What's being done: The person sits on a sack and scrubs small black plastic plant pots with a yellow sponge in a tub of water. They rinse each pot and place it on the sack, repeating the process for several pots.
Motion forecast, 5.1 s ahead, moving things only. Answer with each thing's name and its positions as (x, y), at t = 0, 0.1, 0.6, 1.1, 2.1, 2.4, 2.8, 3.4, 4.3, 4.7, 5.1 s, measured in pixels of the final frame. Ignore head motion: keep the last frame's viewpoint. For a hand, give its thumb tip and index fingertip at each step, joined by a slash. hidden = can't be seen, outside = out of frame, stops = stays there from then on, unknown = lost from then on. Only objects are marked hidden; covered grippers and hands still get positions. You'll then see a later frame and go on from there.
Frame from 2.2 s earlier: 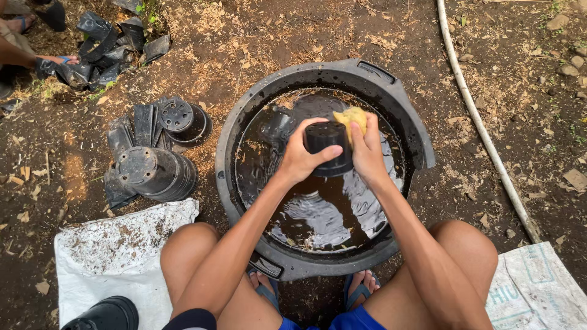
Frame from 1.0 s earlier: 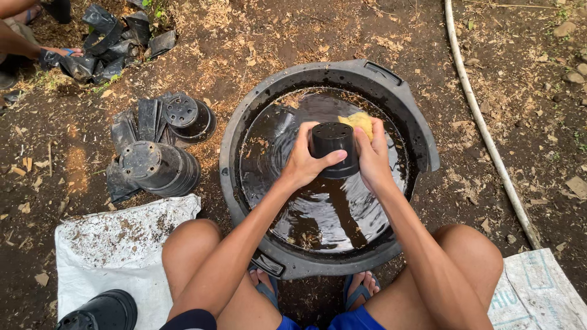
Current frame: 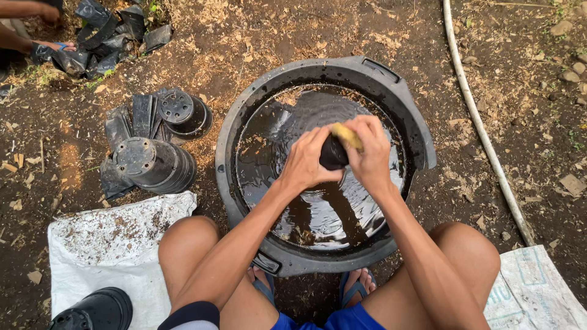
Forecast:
small black plastic plant pot: (333, 152) (332, 147) (330, 145) (331, 144) (336, 144) (326, 156) (322, 147) (316, 135) (316, 129) (333, 139) (324, 140)
yellow sponge: (347, 136) (347, 132) (344, 126) (347, 127) (379, 118) (350, 143) (354, 143) (359, 143) (359, 125) (331, 144) (323, 142)
left hand: (339, 168)/(333, 127) (338, 166)/(333, 123) (335, 160)/(328, 117) (336, 158)/(330, 116) (348, 164)/(331, 118) (328, 177)/(324, 138) (306, 202)/(300, 166) (317, 124)/(301, 122) (285, 111)/(321, 124) (315, 125)/(333, 136) (311, 125)/(315, 128)
right hand: (344, 137)/(347, 124) (346, 135)/(350, 122) (344, 131)/(349, 115) (343, 130)/(348, 116) (377, 113)/(380, 106) (352, 148)/(358, 132) (334, 183)/(332, 169) (343, 150)/(361, 137) (356, 127)/(372, 110) (327, 140)/(328, 131) (326, 154)/(325, 143)

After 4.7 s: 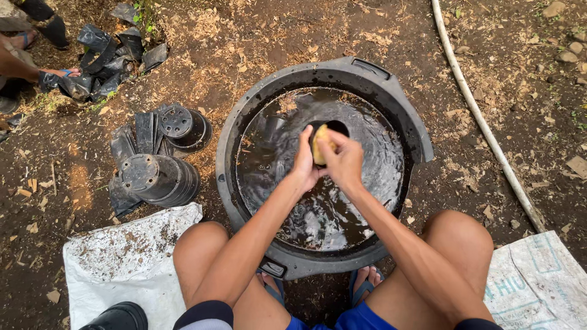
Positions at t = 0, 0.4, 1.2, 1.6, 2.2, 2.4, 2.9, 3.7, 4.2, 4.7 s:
small black plastic plant pot: (326, 139) (316, 142) (315, 146) (317, 151) (319, 141) (318, 143) (313, 142) (318, 135) (319, 144) (317, 144)
yellow sponge: (322, 145) (314, 144) hidden hidden (308, 153) (316, 149) (319, 146) (325, 141) (313, 148) (314, 159)
left hand: (306, 128)/(326, 136) (301, 128)/(307, 131) (290, 132)/(317, 140) (306, 127)/(319, 140) (295, 128)/(323, 139) (300, 127)/(318, 132) (291, 125)/(315, 131) (277, 127)/(327, 131) (283, 130)/(322, 137) (288, 133)/(313, 137)
right hand: (318, 141)/(318, 132) (319, 155)/(317, 144) (318, 163)/(303, 155) (315, 169)/(311, 164) (311, 161)/(307, 154) (316, 162)/(311, 156) (312, 166)/(305, 159) (319, 160)/(310, 151) (313, 143)/(316, 133) (314, 161)/(310, 153)

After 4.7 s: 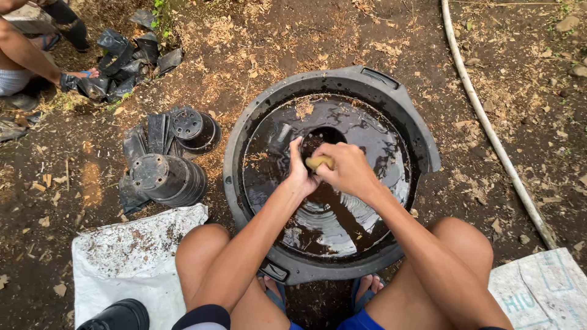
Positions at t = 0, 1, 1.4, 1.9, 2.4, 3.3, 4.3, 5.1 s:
small black plastic plant pot: (323, 148) (308, 150) (310, 148) (321, 151) (324, 154) (329, 153) (326, 161) (322, 162)
yellow sponge: (320, 163) (338, 179) (350, 148) (317, 157) (323, 145) (320, 152) hidden (318, 172)
left hand: (295, 136)/(319, 142) (300, 135)/(295, 141) (290, 126)/(303, 135) (304, 132)/(322, 143) (308, 138)/(329, 148) (308, 137)/(326, 149) (313, 141)/(321, 154) (309, 145)/(314, 157)
right hand: (320, 165)/(317, 157) (340, 188)/(344, 174) (345, 145)/(356, 145) (319, 169)/(317, 148) (326, 150)/(332, 145) (315, 160)/(322, 145) (320, 169)/(325, 170) (319, 176)/(318, 171)

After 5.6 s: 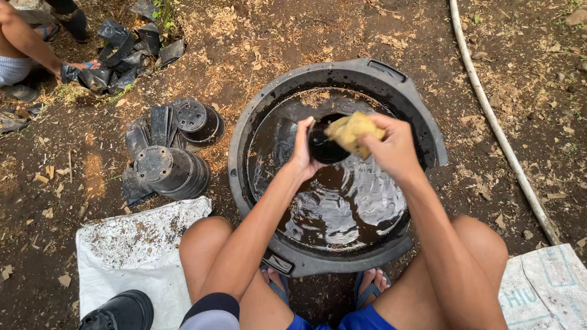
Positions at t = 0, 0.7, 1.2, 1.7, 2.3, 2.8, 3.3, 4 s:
small black plastic plant pot: (328, 139) (331, 148) (325, 168) (329, 143) (325, 154) (324, 189) (336, 193) (341, 209)
yellow sponge: (355, 133) (383, 127) (361, 147) (347, 176) (343, 185) (367, 202) (367, 200) (374, 202)
left hand: (308, 118)/(334, 128) (342, 153)/(322, 127) (330, 179)/(318, 156) (339, 158)/(324, 123) (315, 134)/(314, 136) (301, 183)/(332, 179) (311, 183)/(332, 187) (317, 195)/(339, 196)
right hand: (362, 137)/(354, 128) (387, 126)/(385, 123) (365, 147)/(365, 136) (350, 188)/(357, 175) (345, 197)/(344, 178) (357, 198)/(367, 197) (353, 207)/(365, 194) (361, 209)/(372, 193)

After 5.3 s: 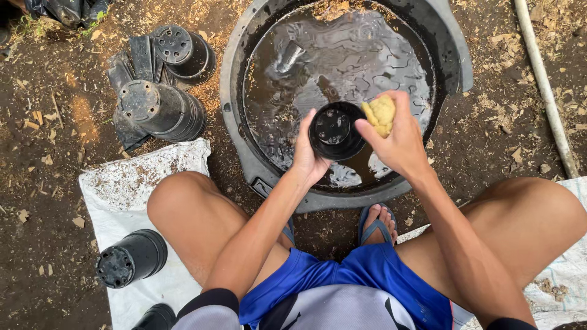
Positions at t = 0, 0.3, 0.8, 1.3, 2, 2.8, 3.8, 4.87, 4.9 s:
small black plastic plant pot: (337, 131) (341, 130) (338, 139) (342, 137) (335, 141) (318, 119) (323, 113) (337, 122) (338, 123)
yellow sponge: (380, 115) (383, 112) (359, 130) (340, 144) (363, 124) (389, 100) (376, 104) (342, 129) (344, 132)
left hand: (309, 110)/(332, 114) (316, 109)/(332, 107) (330, 123)/(332, 120) (318, 120)/(334, 118) (320, 120)/(330, 122) (288, 100)/(310, 99) (297, 107)/(324, 108) (322, 107)/(334, 108) (323, 108)/(335, 110)
right hand: (363, 126)/(385, 101) (377, 122)/(399, 94) (346, 153)/(346, 146) (336, 135)/(331, 132) (334, 150)/(335, 145) (412, 82)/(397, 80) (376, 86)/(384, 105) (337, 138)/(331, 130) (339, 141)/(331, 131)

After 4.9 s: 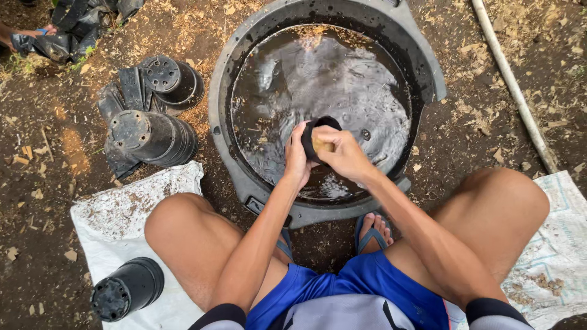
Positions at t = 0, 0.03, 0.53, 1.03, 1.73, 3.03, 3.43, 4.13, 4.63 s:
small black plastic plant pot: (319, 138) (320, 137) (321, 138) (316, 140) (322, 135) (321, 124) (309, 118) (322, 132) (308, 125)
yellow sponge: (323, 144) (325, 146) (318, 141) (306, 141) (327, 148) (334, 154) (356, 105) (343, 112) (333, 117)
left hand: (303, 125)/(315, 125) (304, 126)/(316, 126) (298, 124)/(324, 130) (293, 125)/(317, 125) (305, 119)/(317, 117) (330, 136)/(293, 100) (328, 128)/(280, 97) (334, 149)/(313, 108) (325, 138)/(292, 107)
right hand: (319, 152)/(313, 145) (321, 155)/(313, 146) (312, 145)/(313, 136) (313, 148)/(302, 136) (323, 155)/(320, 151) (324, 130)/(315, 120) (356, 108)/(360, 92) (334, 108)/(346, 101) (332, 125)/(333, 105)

